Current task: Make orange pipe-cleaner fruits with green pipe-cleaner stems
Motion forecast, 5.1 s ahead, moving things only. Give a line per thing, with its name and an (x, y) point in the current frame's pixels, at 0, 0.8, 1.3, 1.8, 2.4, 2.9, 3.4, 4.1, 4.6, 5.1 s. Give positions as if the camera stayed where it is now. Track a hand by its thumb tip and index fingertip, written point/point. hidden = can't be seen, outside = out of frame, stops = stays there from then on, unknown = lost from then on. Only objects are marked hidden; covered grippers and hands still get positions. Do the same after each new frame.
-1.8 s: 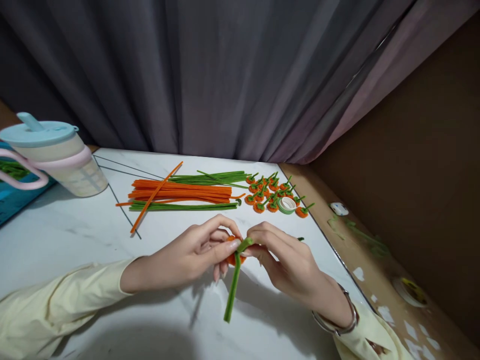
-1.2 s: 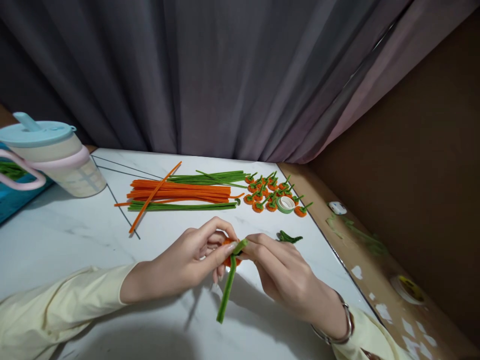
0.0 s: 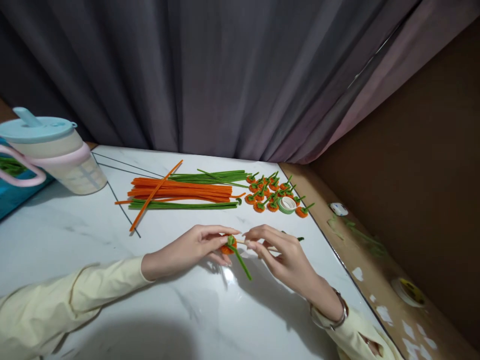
orange pipe-cleaner fruit with green stem: (229, 246) (228, 256) (228, 259) (228, 261) (229, 261) (229, 257) (224, 236) (219, 223) (220, 225) (222, 230)
thin wooden stick: (263, 246) (263, 246) (263, 246) (263, 246) (263, 246) (263, 246) (259, 255) (251, 276) (250, 277) (253, 282)
left hand: (231, 239)/(240, 234) (232, 251)/(229, 252) (235, 254)/(230, 256) (235, 257)/(230, 257) (234, 261)/(231, 260) (234, 255)/(230, 254) (220, 243)/(224, 235) (212, 233)/(222, 228) (217, 234)/(223, 228) (220, 237)/(224, 231)
right hand: (250, 244)/(244, 243) (239, 261)/(236, 265) (241, 265)/(238, 273) (238, 269)/(239, 275) (239, 262)/(234, 266) (243, 243)/(245, 254) (253, 247)/(246, 249) (228, 235)/(218, 224) (226, 236)/(212, 230) (234, 248)/(215, 229)

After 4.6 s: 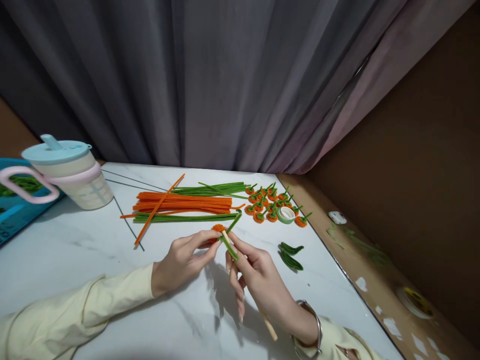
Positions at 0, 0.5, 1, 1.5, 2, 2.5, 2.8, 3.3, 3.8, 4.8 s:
orange pipe-cleaner fruit with green stem: (221, 235) (222, 240) (225, 242) (225, 241) (226, 243) (223, 237) (224, 238) (223, 241) (224, 241) (224, 245)
thin wooden stick: (250, 285) (253, 290) (243, 251) (243, 251) (243, 251) (243, 252) (271, 277) (271, 283) (262, 276) (247, 262)
left hand: (218, 244)/(224, 238) (221, 247)/(225, 240) (228, 244)/(223, 236) (224, 233)/(227, 226) (226, 239)/(229, 234) (227, 234)/(223, 230) (227, 238)/(225, 232) (229, 245)/(222, 239) (228, 248)/(226, 239) (228, 255)/(228, 249)
right hand: (226, 245)/(213, 240) (235, 257)/(216, 239) (238, 258)/(221, 248) (242, 260)/(222, 232) (246, 262)/(223, 234) (239, 251)/(222, 245) (237, 246)/(230, 227) (242, 254)/(234, 265) (257, 275)/(243, 279) (243, 260)/(236, 260)

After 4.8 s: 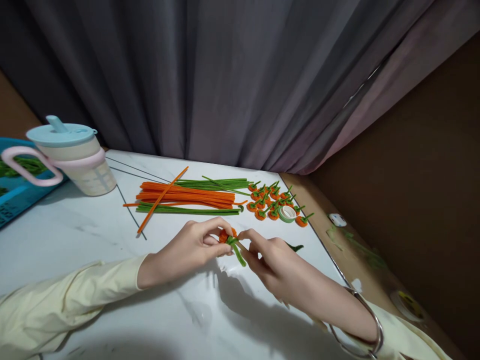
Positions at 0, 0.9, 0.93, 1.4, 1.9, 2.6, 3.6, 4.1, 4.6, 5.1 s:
orange pipe-cleaner fruit with green stem: (229, 239) (230, 243) (230, 244) (233, 246) (231, 246) (218, 235) (218, 236) (219, 237) stops
thin wooden stick: (251, 257) (246, 254) (246, 254) (250, 256) (279, 274) (252, 260) (239, 237) (239, 236) (233, 235) (229, 232)
left hand: (232, 249)/(232, 243) (236, 239)/(231, 240) (237, 239)/(231, 240) (236, 248)/(234, 243) (234, 252)/(234, 244) (217, 233)/(216, 230) (217, 234)/(217, 233) (216, 235)/(217, 234) (214, 235)/(217, 232) (217, 239)/(217, 235)
right hand: (247, 255)/(240, 254) (248, 256)/(246, 262) (249, 256)/(246, 263) (252, 258)/(249, 267) (246, 255)/(243, 262) (232, 236)/(230, 235) (237, 236)/(235, 235) (236, 233)/(235, 233) (234, 236)/(231, 231) (234, 241)/(226, 233)

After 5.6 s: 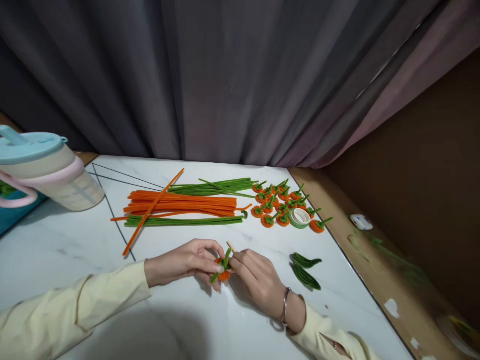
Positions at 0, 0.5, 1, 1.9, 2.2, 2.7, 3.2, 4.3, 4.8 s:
orange pipe-cleaner fruit with green stem: (223, 270) (225, 270) (224, 271) (227, 273) (228, 272) (236, 255) (236, 256) (232, 262) (230, 263)
left hand: (223, 269)/(222, 260) (226, 272)/(225, 263) (225, 272)/(224, 263) (231, 280)/(226, 272) (227, 284)/(230, 277) (223, 261)/(223, 262) (231, 261)/(228, 272) (241, 254)/(228, 268) (239, 252)/(227, 267)
right hand: (236, 268)/(226, 263) (234, 273)/(227, 271) (235, 274)/(227, 269) (248, 283)/(240, 293) (244, 279)/(242, 294) (255, 276)/(244, 280) (255, 281)/(238, 282) (256, 274)/(238, 265) (251, 279)/(236, 261)

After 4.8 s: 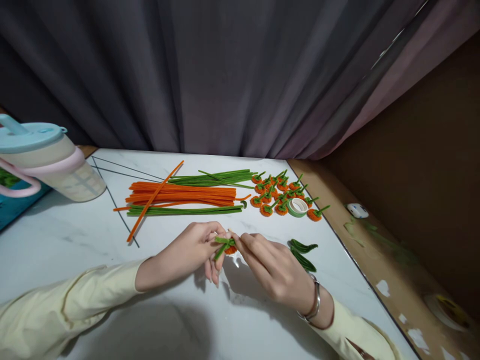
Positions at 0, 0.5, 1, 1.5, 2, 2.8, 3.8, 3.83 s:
orange pipe-cleaner fruit with green stem: (229, 245) (230, 246) (233, 241) (231, 237) (231, 236) (231, 238) (234, 245) (234, 245)
thin wooden stick: hidden hidden (251, 264) (253, 270) (253, 270) (254, 269) (257, 273) (257, 273)
left hand: (238, 235)/(226, 249) (242, 232)/(229, 253) (239, 233)/(229, 253) (231, 240)/(230, 251) (225, 240)/(231, 246) (226, 243)/(225, 253) (228, 247)/(224, 258) (227, 248)/(224, 259)
right hand: (249, 259)/(235, 244) (247, 273)/(233, 259) (237, 263)/(237, 244) (243, 267)/(230, 240) (249, 261)/(231, 235) (255, 250)/(233, 242) (250, 254)/(244, 252) (250, 253)/(245, 254)

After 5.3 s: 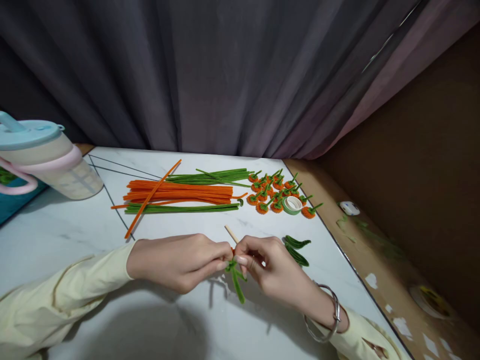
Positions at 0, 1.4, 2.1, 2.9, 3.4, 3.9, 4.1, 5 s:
orange pipe-cleaner fruit with green stem: (233, 260) (230, 261) (229, 241) (231, 240) (219, 236) (214, 233) (217, 227) (231, 232)
thin wooden stick: (237, 241) (237, 238) hidden hidden (241, 249) (247, 239) (270, 258) (249, 284)
left hand: (227, 267)/(220, 277) (236, 248)/(220, 255) (224, 248)/(227, 256) (225, 245)/(226, 257) (218, 228)/(212, 243) (216, 224)/(215, 235) (214, 223)/(215, 232) (227, 235)/(232, 232)
right hand: (239, 258)/(239, 269) (250, 279)/(238, 266) (232, 257)/(234, 268) (235, 255)/(228, 260) (242, 253)/(242, 261) (259, 254)/(243, 233) (255, 241)/(245, 232) (235, 245)/(224, 231)

